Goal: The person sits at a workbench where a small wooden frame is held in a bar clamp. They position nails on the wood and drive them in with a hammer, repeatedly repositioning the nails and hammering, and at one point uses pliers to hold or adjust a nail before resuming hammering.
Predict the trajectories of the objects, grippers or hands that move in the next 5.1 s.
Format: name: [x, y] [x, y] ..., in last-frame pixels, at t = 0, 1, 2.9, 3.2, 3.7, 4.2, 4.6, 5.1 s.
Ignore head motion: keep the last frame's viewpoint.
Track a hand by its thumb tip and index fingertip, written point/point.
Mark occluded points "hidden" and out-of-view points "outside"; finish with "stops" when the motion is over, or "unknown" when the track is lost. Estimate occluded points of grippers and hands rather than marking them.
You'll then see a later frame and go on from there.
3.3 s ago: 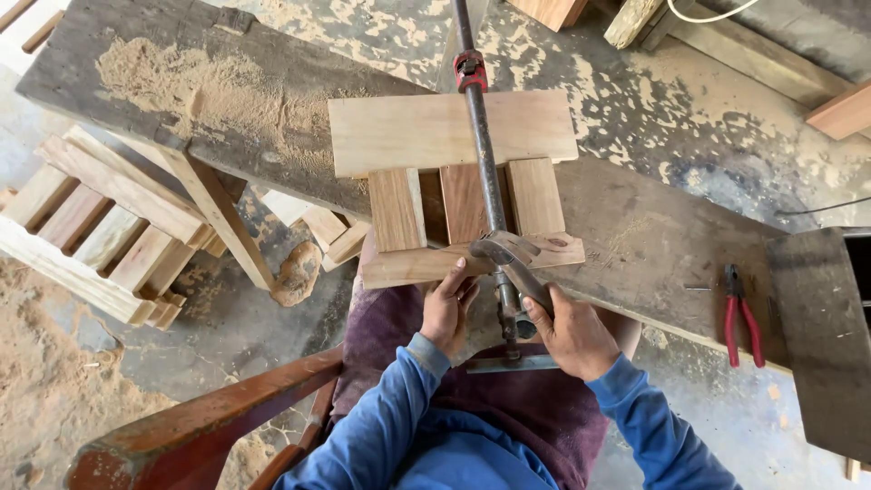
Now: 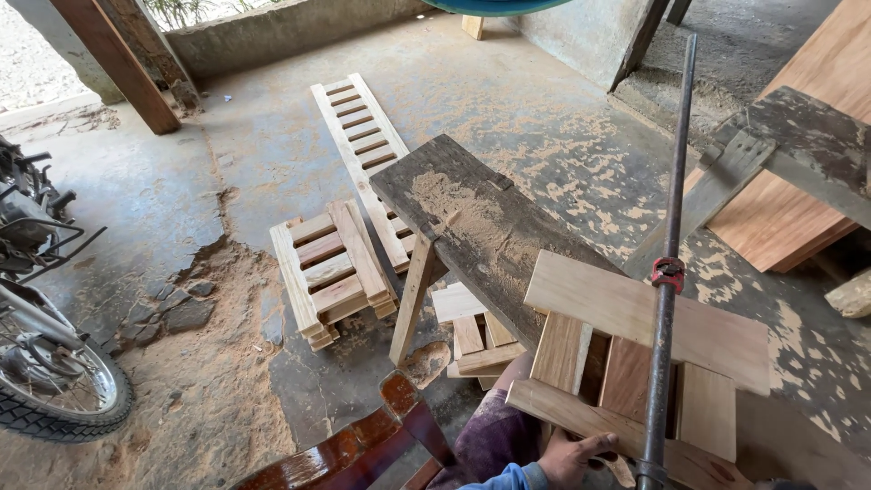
claw hammer: hidden outside outside [828, 460] [662, 336] [643, 316] [652, 315] [643, 327]
small steel nail: hidden [618, 442] hidden hidden hidden hidden [571, 324] hidden
left hand: [610, 435]/[597, 423] [610, 437]/[611, 435] [583, 329]/[580, 324] [580, 328]/[580, 322] [577, 329]/[577, 322] [574, 323]/[573, 318] [574, 328]/[573, 316] [576, 320]/[574, 317]
right hand: [819, 459]/[818, 446] [621, 445]/[633, 437] unknown

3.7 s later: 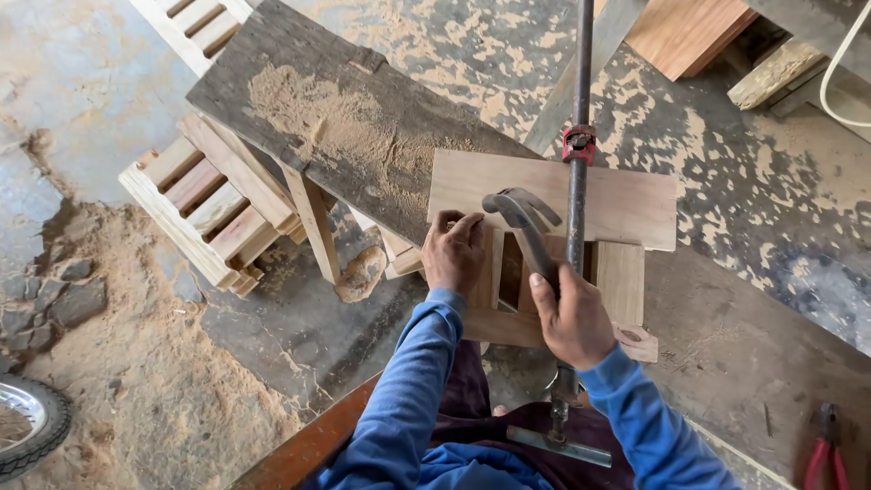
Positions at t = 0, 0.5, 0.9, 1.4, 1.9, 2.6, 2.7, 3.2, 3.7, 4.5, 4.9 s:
claw hammer: [532, 242] [507, 227] [513, 226] [512, 236] [549, 268] [521, 240] [512, 240] [525, 227] [528, 230] [566, 264] [591, 272]
left hand: [481, 224]/[481, 216] [477, 218]/[477, 212] [477, 224]/[475, 211] [479, 215]/[477, 211] [478, 211]/[479, 208] [479, 214]/[480, 208] [477, 214]/[478, 208] [470, 213]/[472, 206] [452, 212]/[455, 197] [487, 211]/[482, 207] [468, 203]/[468, 196]
right hand: [536, 278]/[544, 280] [527, 269]/[539, 262] [534, 269]/[548, 259] [526, 273]/[536, 282] [539, 293]/[543, 308] [520, 265]/[533, 270] [515, 260]/[532, 263] [524, 257]/[535, 260] [533, 250]/[545, 254] [546, 281]/[544, 296] [548, 282]/[548, 279]

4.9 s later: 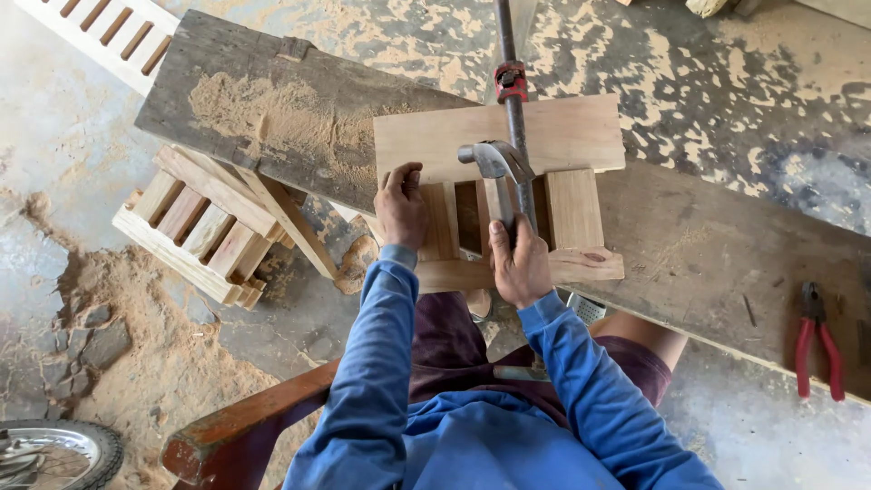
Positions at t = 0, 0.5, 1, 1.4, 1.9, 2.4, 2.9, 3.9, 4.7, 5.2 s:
claw hammer: [499, 195] [498, 196] [494, 196] [492, 195] [458, 182] [443, 184] [457, 178] [456, 169] [452, 175] [470, 158]
left hand: [412, 171]/[413, 165] [426, 172]/[426, 172] [424, 172]/[425, 173] [425, 175]/[426, 174] [425, 180]/[423, 174] [424, 179]/[422, 176] [411, 186]/[411, 179] [422, 180]/[416, 176] [426, 178]/[424, 176] [407, 191]/[398, 176]
right hand: [493, 224]/[498, 223] [491, 223]/[495, 227] [490, 223]/[495, 224] [488, 224]/[494, 225] [464, 211]/[482, 216] [452, 206]/[471, 206] [460, 207]/[476, 212] [456, 202]/[474, 213] [455, 202]/[475, 202] [463, 197]/[480, 196]

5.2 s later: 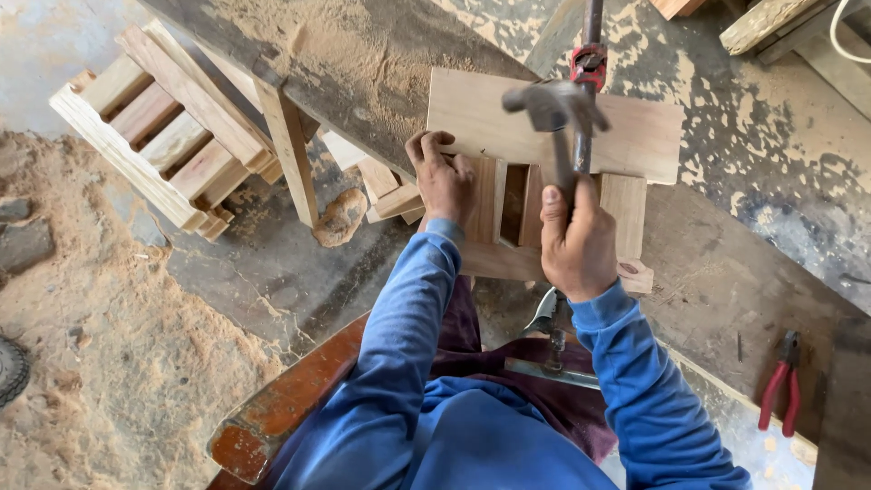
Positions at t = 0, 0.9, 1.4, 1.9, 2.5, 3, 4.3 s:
claw hammer: [561, 150] [539, 147] [534, 150] [554, 145] [545, 167] [515, 173] [675, 288]
left hand: [453, 161]/[449, 142] [474, 157]/[478, 150] [455, 158]/[452, 142] [454, 156]/[451, 141] [451, 157]/[452, 142] [452, 156]/[452, 141] [451, 159]/[443, 148]
right hand: [542, 191]/[553, 193] [536, 186]/[548, 190] [529, 188]/[544, 189] [539, 190]/[552, 184] [540, 198]/[550, 198] [530, 196]/[546, 190] [652, 309]/[679, 306]

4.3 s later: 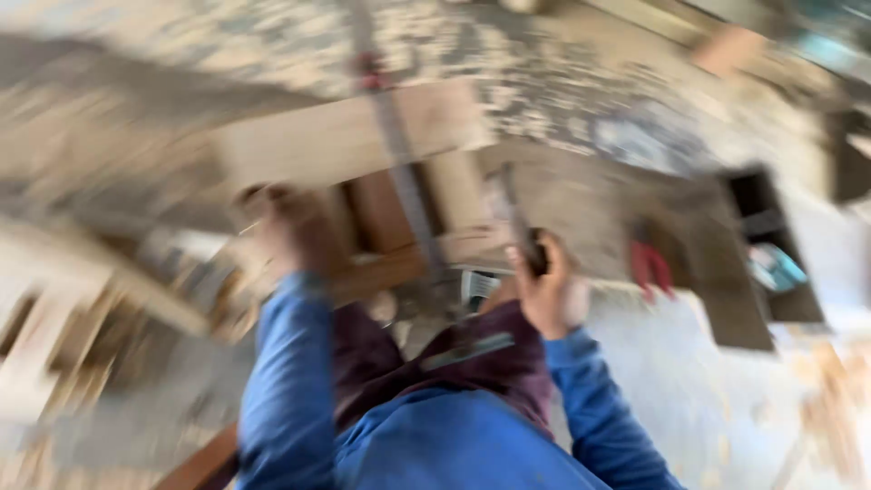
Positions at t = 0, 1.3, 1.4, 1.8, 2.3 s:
claw hammer: [519, 225] [576, 266] stops
left hand: [296, 199]/[283, 191] [335, 266]/[345, 253] [341, 265]/[349, 252] [338, 271]/[337, 251] [354, 269]/[346, 251]
right hand: [512, 250]/[533, 236] [644, 207]/[648, 205] [642, 205]/[648, 202] [638, 200]/[645, 200] [446, 242]/[447, 237]

